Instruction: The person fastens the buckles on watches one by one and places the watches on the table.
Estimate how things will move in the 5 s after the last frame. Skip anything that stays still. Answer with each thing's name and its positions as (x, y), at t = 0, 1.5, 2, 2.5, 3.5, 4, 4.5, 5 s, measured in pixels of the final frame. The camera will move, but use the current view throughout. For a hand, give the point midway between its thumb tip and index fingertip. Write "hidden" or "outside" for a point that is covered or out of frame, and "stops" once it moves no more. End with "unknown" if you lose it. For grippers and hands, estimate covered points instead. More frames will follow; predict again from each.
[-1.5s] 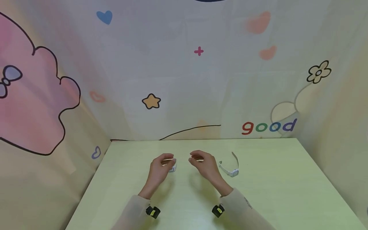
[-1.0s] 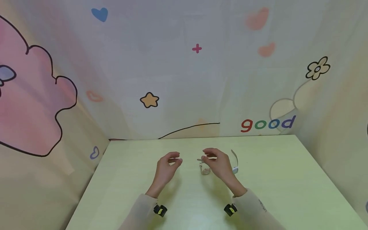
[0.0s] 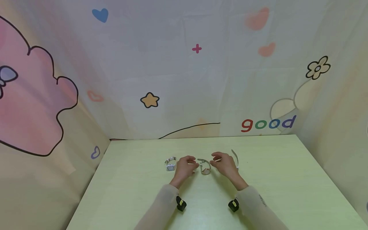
white-strap watch with round gold face: (205, 168) (206, 168) (205, 166) (203, 165) (202, 161) (200, 162) (202, 165) (202, 165)
left hand: (199, 159) (202, 162) (201, 156) (201, 153) (197, 148) (197, 148) (200, 152) (200, 152)

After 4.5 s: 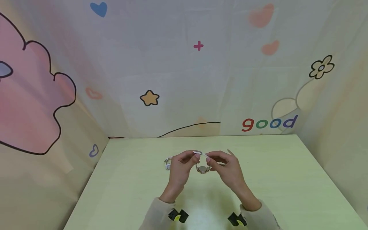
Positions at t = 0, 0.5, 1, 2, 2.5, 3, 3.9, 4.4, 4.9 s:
left hand: (201, 152) (201, 152) (202, 152) (203, 153) (205, 154) (206, 154) (207, 154) (204, 155) (205, 157)

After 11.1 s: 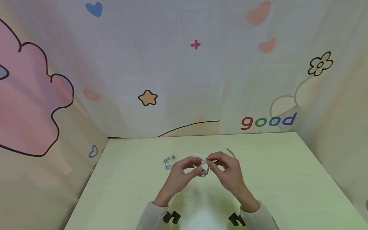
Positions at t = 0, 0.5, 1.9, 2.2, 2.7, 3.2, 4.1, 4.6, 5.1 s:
white-strap watch with round gold face: (204, 167) (202, 167) (196, 164) stops

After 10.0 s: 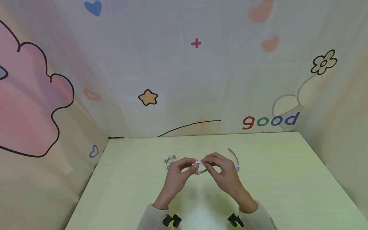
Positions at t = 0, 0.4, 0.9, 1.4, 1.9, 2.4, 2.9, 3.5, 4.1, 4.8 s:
white-strap watch with round gold face: (201, 167) (201, 168) (201, 166) (201, 166) (201, 166) (197, 162) (195, 157) (195, 158) (195, 161) (194, 161)
left hand: (200, 160) (200, 161) (199, 158) (200, 159) (198, 158) (195, 157) (192, 152) (193, 153) (192, 156) (189, 150)
right hand: (203, 160) (203, 161) (205, 159) (207, 156) (206, 158) (202, 154) (200, 150) (200, 151) (200, 154) (203, 150)

